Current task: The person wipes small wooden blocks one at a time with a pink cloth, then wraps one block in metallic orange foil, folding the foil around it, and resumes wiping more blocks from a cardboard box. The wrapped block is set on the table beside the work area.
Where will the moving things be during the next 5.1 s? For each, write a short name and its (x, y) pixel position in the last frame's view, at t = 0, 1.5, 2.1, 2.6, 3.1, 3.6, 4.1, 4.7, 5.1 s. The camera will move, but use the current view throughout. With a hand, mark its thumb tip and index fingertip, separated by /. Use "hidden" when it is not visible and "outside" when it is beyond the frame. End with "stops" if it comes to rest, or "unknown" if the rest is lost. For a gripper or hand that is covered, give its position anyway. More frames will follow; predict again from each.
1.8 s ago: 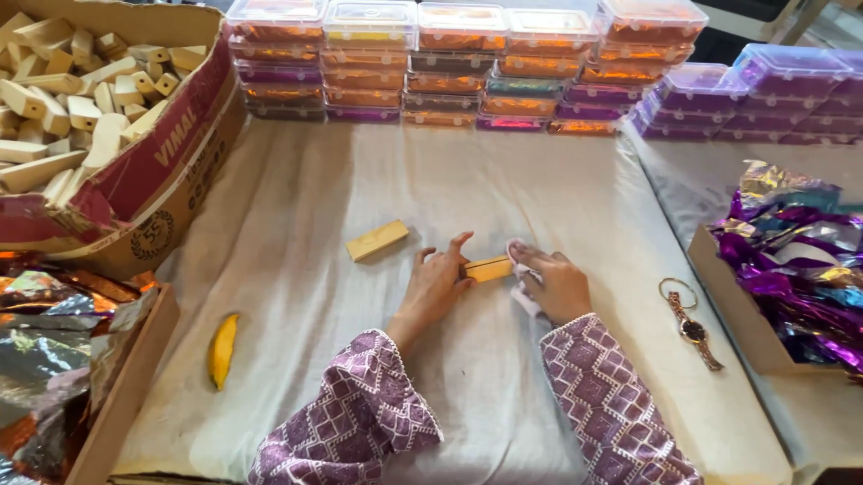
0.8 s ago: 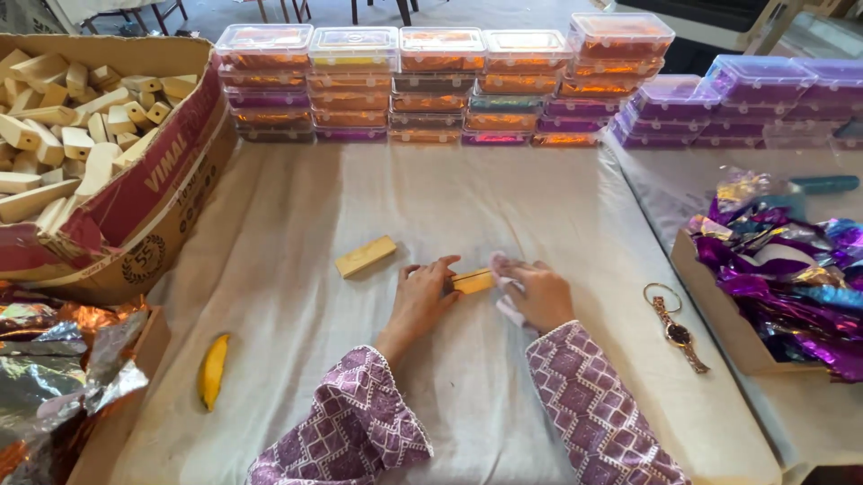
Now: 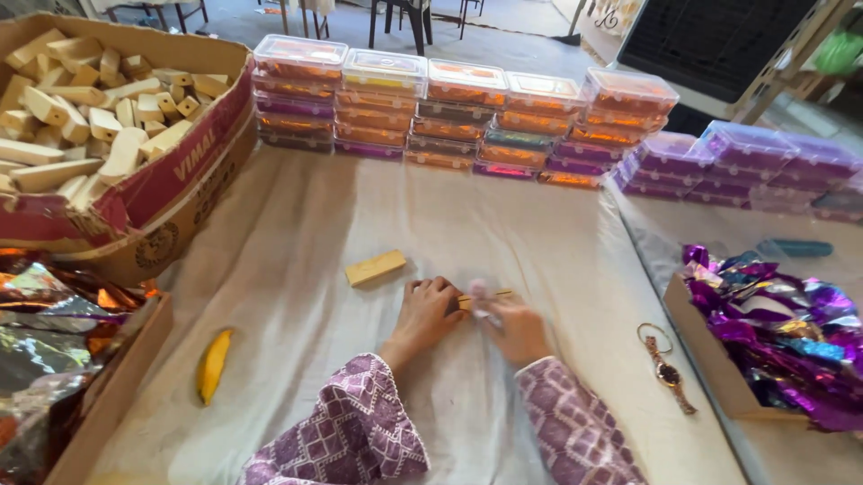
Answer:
wooden block: (483, 300) (493, 301) (470, 306) (473, 299) (471, 300) (468, 301) (508, 292) (504, 297) (485, 302)
pink cloth: (483, 304) (470, 314) (490, 310) (495, 308) (492, 309) (488, 313) (483, 310) (483, 317) (518, 317)
left hand: (460, 315)/(457, 296) (458, 317)/(456, 298) (463, 317)/(459, 298) (470, 309)/(468, 294) stops
right hand: (485, 316)/(480, 302) (474, 330)/(466, 303) (487, 318)/(479, 294) (488, 314)/(485, 288) (484, 314)/(482, 288) (482, 315)/(476, 292) (481, 317)/(477, 294) (490, 323)/(477, 306) (504, 308)/(505, 287)

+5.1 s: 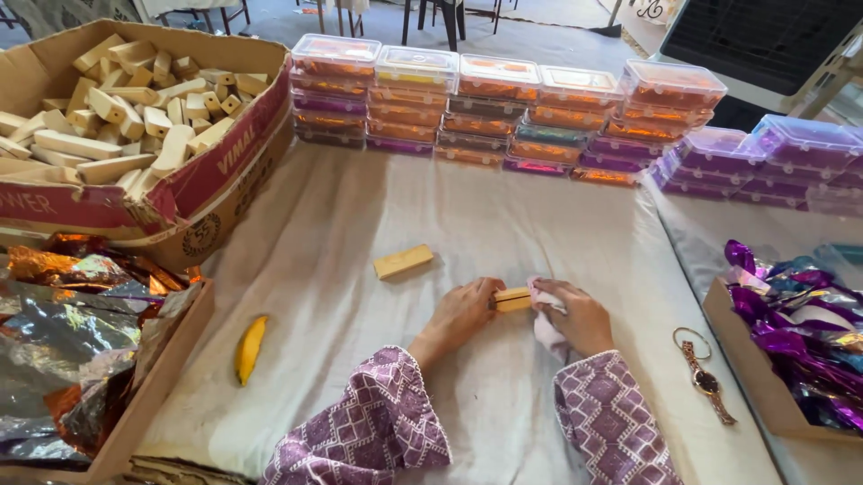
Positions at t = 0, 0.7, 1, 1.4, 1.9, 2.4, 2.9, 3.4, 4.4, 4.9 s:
wooden block: (512, 299) (507, 301) (506, 301) (536, 296) (534, 292) (536, 293) (534, 294) (501, 299) (511, 297) (511, 294)
pink cloth: (546, 317) (535, 316) (534, 318) (508, 323) (507, 319) (511, 321) (510, 324) (527, 325) (543, 320) (545, 321)
right hand: (532, 306)/(533, 285) (524, 307)/(523, 286) (519, 308)/(520, 292) (505, 315)/(502, 301) (505, 310)/(504, 296) (505, 310)/(506, 295) (505, 313)/(504, 299) (515, 312)/(516, 293) (534, 299)/(534, 281) (540, 300)/(536, 285)

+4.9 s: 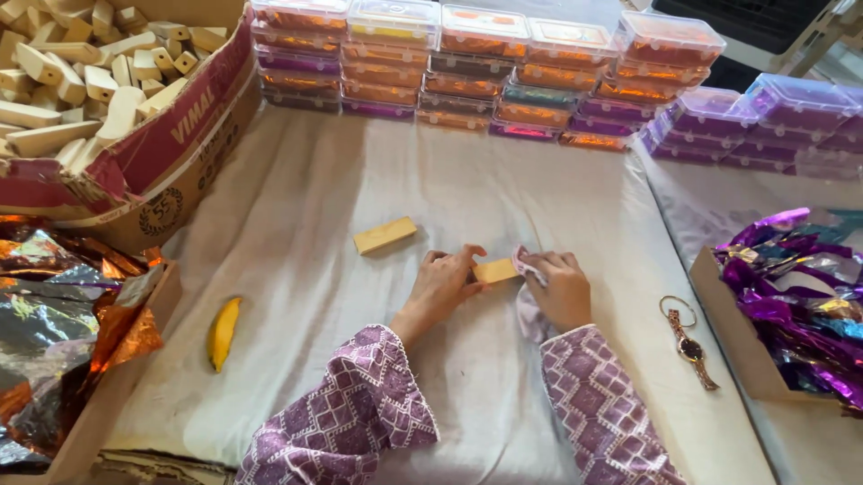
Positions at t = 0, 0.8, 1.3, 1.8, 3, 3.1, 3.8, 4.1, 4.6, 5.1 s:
wooden block: (495, 271) (516, 264) (509, 267) (499, 263) (498, 261) (490, 272) (502, 276) (491, 262) stops
wooden block: (384, 236) (384, 236) (384, 236) (384, 236) (491, 284) (486, 285) (501, 286) (492, 271) stops
pink cloth: (530, 296) (507, 295) (495, 286) (556, 252) (572, 267) stops
left hand: (489, 286)/(480, 253) (485, 286)/(485, 253) (485, 289)/(483, 255) (478, 265)/(475, 266) (478, 298)/(476, 230) (474, 298)/(476, 235) (476, 294)/(478, 268) (467, 277)/(460, 239) (461, 277)/(456, 238) (461, 273)/(454, 238)
right hand: (525, 276)/(521, 260) (501, 288)/(495, 272) (498, 292)/(489, 275) (517, 272)/(531, 241) (515, 271)/(521, 248) (503, 282)/(505, 260) (506, 298)/(509, 266) (506, 284)/(509, 255) stops

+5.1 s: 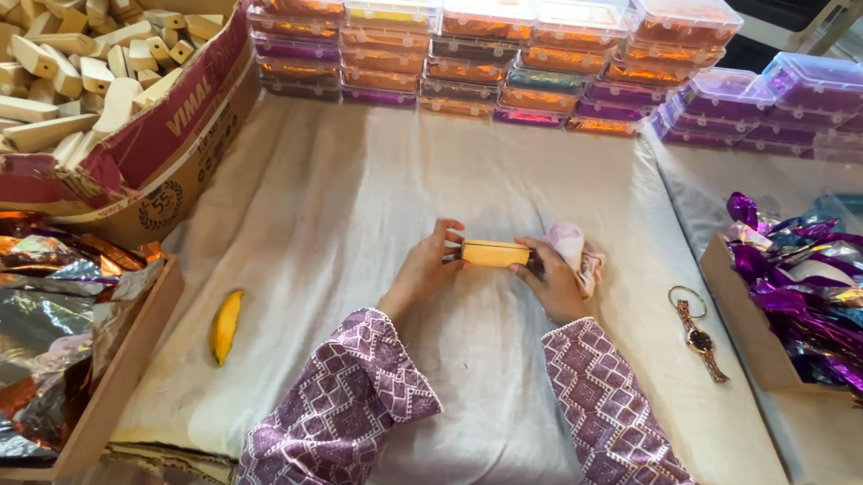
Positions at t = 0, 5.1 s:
left hand: (466, 264)/(459, 229) outside
right hand: (512, 268)/(517, 242) (505, 255)/(496, 245)

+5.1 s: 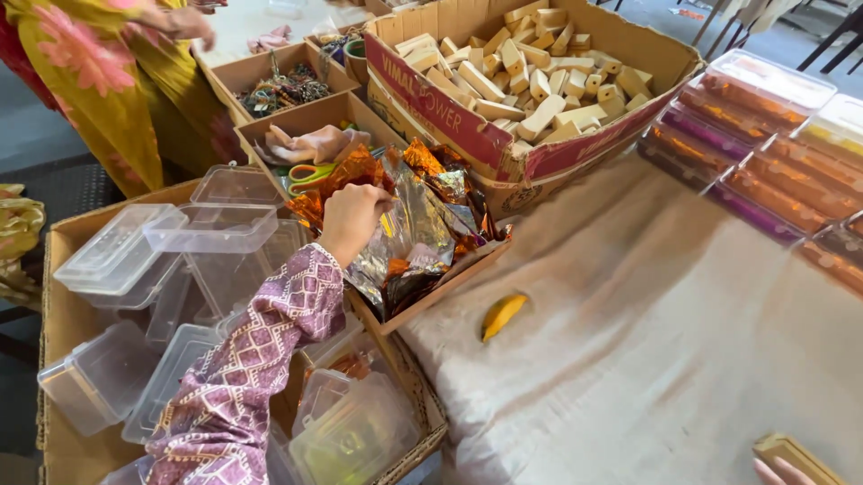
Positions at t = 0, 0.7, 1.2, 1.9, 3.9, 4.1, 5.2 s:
wooden block: (790, 466) hidden hidden hidden outside stops
orange and silver foil sheet: (402, 229) (400, 216) (392, 213) (349, 152) (840, 418) (830, 417) (850, 402)
left hand: (391, 203)/(390, 200) (390, 197)/(395, 190) (373, 182)/(368, 183) (305, 118)/(297, 120) outside outside (839, 329)/outside
right hand: (793, 460)/(791, 441) (395, 243)/(414, 226) (394, 263)/(424, 220) (392, 257)/(409, 222) unknown

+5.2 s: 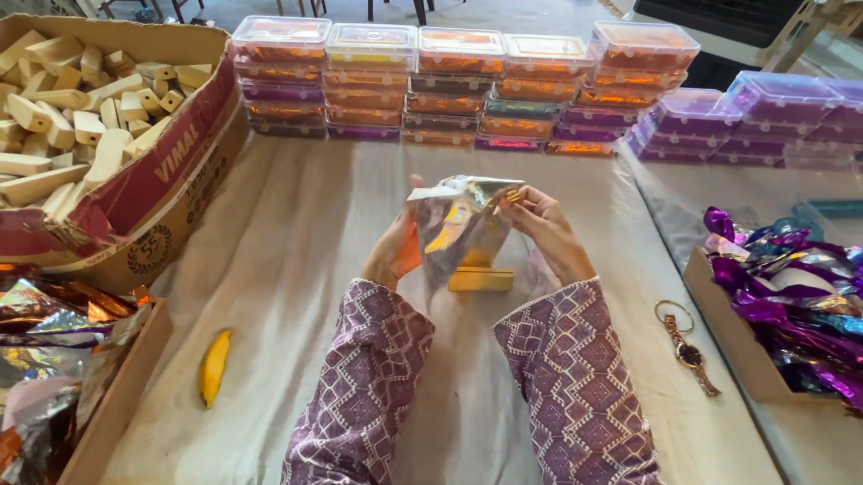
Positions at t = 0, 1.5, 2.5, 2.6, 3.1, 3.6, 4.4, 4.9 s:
wooden block: (481, 275) (481, 275) (545, 242) (552, 227) (495, 264) (485, 276) (469, 296) (468, 297)
wooden block: (480, 284) (480, 284) (544, 249) (551, 235) (494, 271) (484, 284) (468, 304) (467, 305)
orange and silver foil sheet: (461, 226) (474, 205) (429, 221) (438, 224) (450, 251) (455, 264) (464, 254) (460, 252)
left hand: (421, 191)/(456, 190) (474, 253)/(470, 253) (469, 251)/(465, 248) (477, 263)/(475, 265) (491, 325)/(480, 298) (435, 277)/(439, 264) (454, 285)/(459, 255) (465, 292)/(461, 272)
right hand: (503, 207)/(503, 206) (533, 204)/(551, 185) (550, 274)/(554, 244) (551, 258)/(560, 225) (501, 280)/(496, 249) (490, 289)/(482, 269) (487, 315)/(475, 286) (479, 310)/(466, 283)

